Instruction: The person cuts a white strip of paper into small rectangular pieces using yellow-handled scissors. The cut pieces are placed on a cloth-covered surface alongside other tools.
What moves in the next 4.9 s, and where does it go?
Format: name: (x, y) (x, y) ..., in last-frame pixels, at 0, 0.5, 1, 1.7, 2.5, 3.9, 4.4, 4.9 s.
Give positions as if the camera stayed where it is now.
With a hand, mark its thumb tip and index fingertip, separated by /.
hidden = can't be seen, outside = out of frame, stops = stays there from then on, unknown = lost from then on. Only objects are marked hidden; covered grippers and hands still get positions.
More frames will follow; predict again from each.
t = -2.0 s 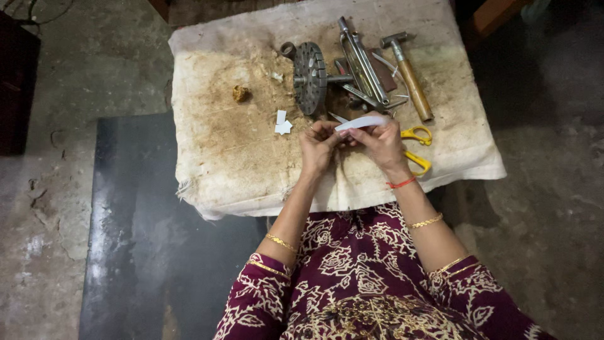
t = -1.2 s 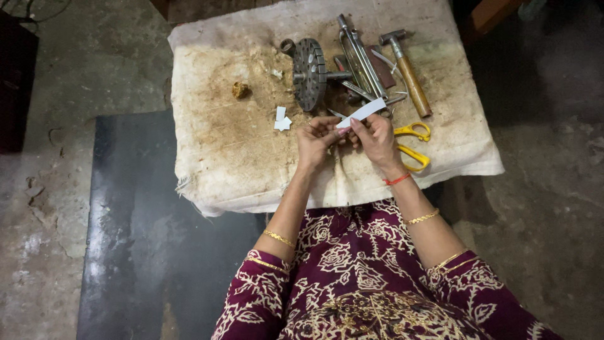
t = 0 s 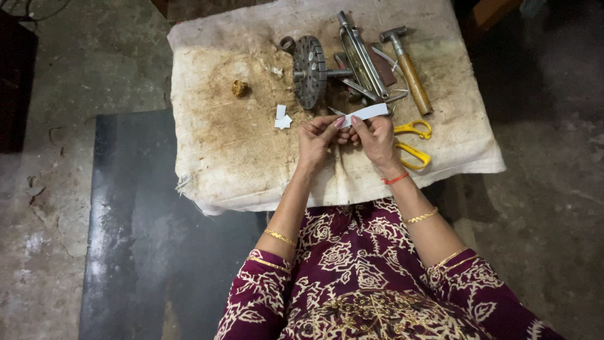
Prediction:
yellow-handled scissors: (394, 138) (394, 138) (394, 138) (378, 144) (386, 177) (385, 145) (377, 150) (387, 173)
white paper strip: (363, 113) (361, 114) (359, 111) (354, 109) stops
right hand: (353, 119)/(350, 128) (352, 119)/(348, 125) (352, 122)/(350, 125) (398, 157)/(395, 134) (390, 193)/(391, 183) (398, 160)/(406, 152) (388, 176)/(388, 155) (394, 205)/(397, 177)

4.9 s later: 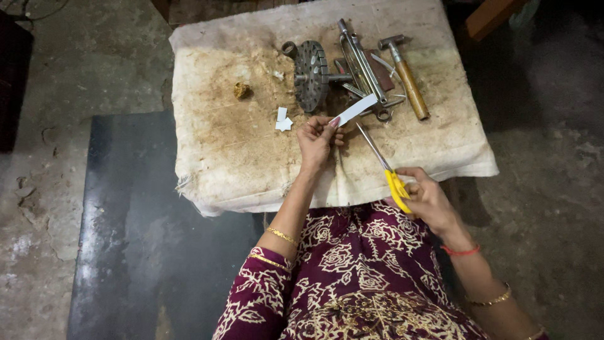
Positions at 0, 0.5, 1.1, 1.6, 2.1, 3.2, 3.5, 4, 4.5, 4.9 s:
yellow-handled scissors: (389, 172) (367, 152) stops
white paper strip: (356, 109) (362, 116) (362, 114) (362, 115) (362, 116) (354, 114) (356, 115) (356, 115) (357, 118) (375, 118)
small white paper piece: hidden hidden hidden hidden hidden hidden hidden hidden (349, 129) (325, 126)
left hand: (336, 120)/(335, 122) (339, 124)/(338, 125) (340, 124)/(342, 124) (339, 124)/(340, 125) (340, 125)/(340, 126) (342, 126)/(342, 128) (341, 126)/(341, 127) (341, 126)/(341, 128) (342, 126)/(342, 129) (320, 126)/(320, 128)
right hand: (395, 203)/(398, 176) (382, 169)/(374, 165) (387, 165)/(374, 163) (382, 169)/(374, 164) (383, 163)/(373, 162) (379, 161)/(373, 160) (381, 163)/(375, 161) (377, 162)/(372, 159) (372, 161)/(373, 160) (375, 173)/(375, 155)

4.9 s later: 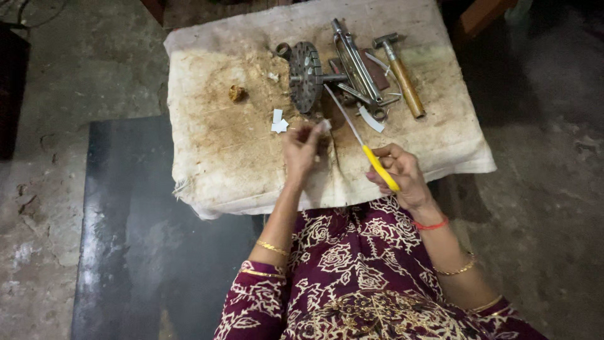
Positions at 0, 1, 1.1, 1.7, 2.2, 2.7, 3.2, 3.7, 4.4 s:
yellow-handled scissors: (365, 149) (409, 115) (405, 112) stops
white paper strip: (371, 120) (371, 120) (371, 120) (363, 122) (356, 140) (356, 133) (360, 126) stops
small white paper piece: (325, 126) (282, 115) stops
left hand: (319, 126)/(319, 128) (281, 119)/(273, 109) (278, 116)/(275, 111) (337, 127)/(336, 131) (340, 130)/(339, 132) (340, 131)/(339, 120) (344, 127)/(343, 123) (347, 134)/(345, 120) (343, 128)/(344, 129)
right hand: (375, 174)/(375, 155) (378, 127)/(389, 117) (376, 128)/(389, 116) (377, 134)/(377, 127) (368, 141)/(359, 135) (364, 135)/(362, 113) (354, 130)/(354, 121) (356, 127)/(358, 120) (353, 126)/(352, 119)

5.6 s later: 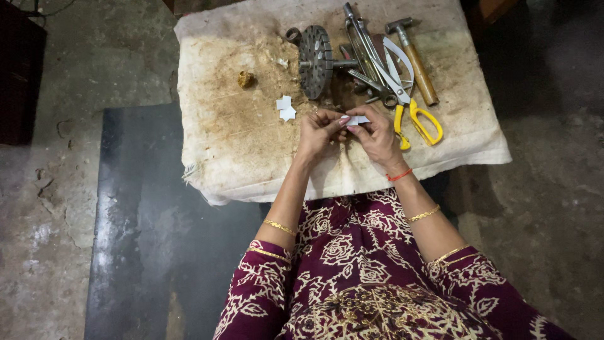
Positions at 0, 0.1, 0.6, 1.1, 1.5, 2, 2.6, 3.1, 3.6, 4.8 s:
yellow-handled scissors: (407, 102) (407, 102) (407, 102) (407, 102) (407, 102) (407, 102) (407, 102) (407, 102) (405, 100) (385, 157)
white paper strip: (358, 120) (358, 120) (359, 121) (360, 116) (363, 118) (364, 117) (363, 120) (364, 120) (357, 116) (350, 108)
right hand: (349, 126)/(348, 113) (349, 125)/(348, 114) (351, 126)/(348, 116) (350, 127)/(355, 103) (354, 123)/(357, 107) (355, 123)/(358, 110) (354, 125)/(359, 111) (353, 127)/(357, 111) (382, 120)/(397, 104) (396, 181)/(393, 161)

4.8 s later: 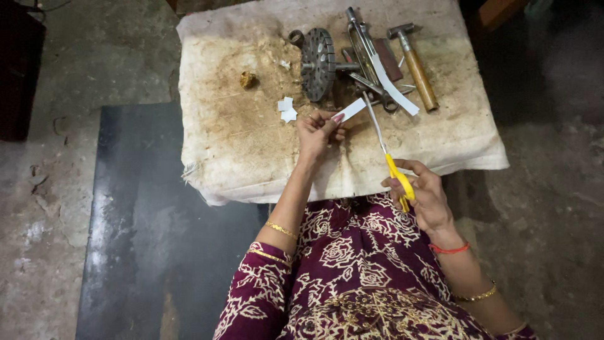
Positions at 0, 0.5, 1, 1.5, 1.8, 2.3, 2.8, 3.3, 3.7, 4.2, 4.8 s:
yellow-handled scissors: (388, 158) (367, 155) (366, 148) (366, 148) (362, 146) (365, 149) (366, 150) (365, 149) (364, 149) (366, 149) (367, 143)
white paper strip: (352, 110) (357, 115) (357, 114) (357, 114) (356, 115) (358, 115) (359, 115) (359, 118) (355, 123) stops
left hand: (338, 117)/(338, 117) (340, 120)/(341, 120) (342, 120)/(341, 119) (341, 119)/(341, 119) (341, 118)/(341, 120) (342, 120)/(342, 121) (344, 120)/(343, 121) (344, 122)/(342, 124) (347, 124)/(344, 126) (348, 124)/(346, 126) (350, 125)/(349, 127)
right hand: (397, 183)/(394, 162) (381, 174)/(375, 163) (386, 163)/(375, 157) (382, 165)/(372, 162) (376, 163)/(374, 167) (379, 166)/(375, 169) (376, 170)/(380, 171) (374, 168)/(376, 171) (373, 165)/(375, 169) (381, 164)/(379, 168) (376, 159)/(381, 164)

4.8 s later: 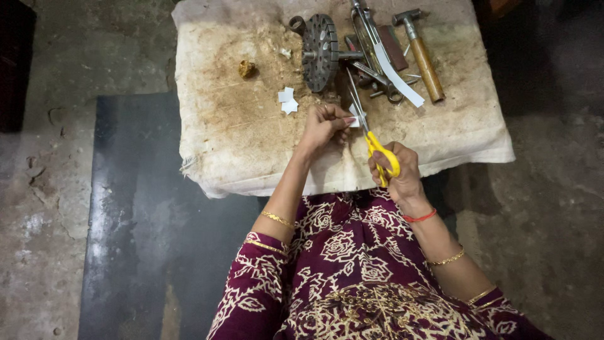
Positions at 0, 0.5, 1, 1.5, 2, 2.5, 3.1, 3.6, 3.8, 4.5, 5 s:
yellow-handled scissors: (368, 136) (409, 110) (397, 115) (403, 120) stops
small white paper rectangle: (354, 122) (346, 116) (338, 109) (339, 111) (340, 112) (341, 114) (348, 110) (348, 112) (348, 110) (351, 115) (354, 118)
small white paper piece: (354, 110) (346, 105) (338, 100) (299, 112) (289, 106) stops
left hand: (351, 117)/(350, 119) (347, 114)/(345, 117) (337, 112)/(336, 106) (301, 120)/(285, 101) (314, 121)/(315, 123) (341, 116)/(341, 109) (343, 112)/(342, 112) (344, 112)/(343, 113) (343, 112)/(342, 112) (348, 115)/(348, 113) (349, 117)/(349, 114)
right hand: (377, 152)/(382, 157) (416, 143)/(430, 116) (411, 142)/(415, 130) (410, 129)/(411, 113) (353, 122)/(369, 112) (356, 123)/(365, 118) (356, 124)/(371, 113) (357, 123)/(366, 117) (362, 114)/(370, 114) (364, 116)/(367, 107) (366, 111)/(363, 104)

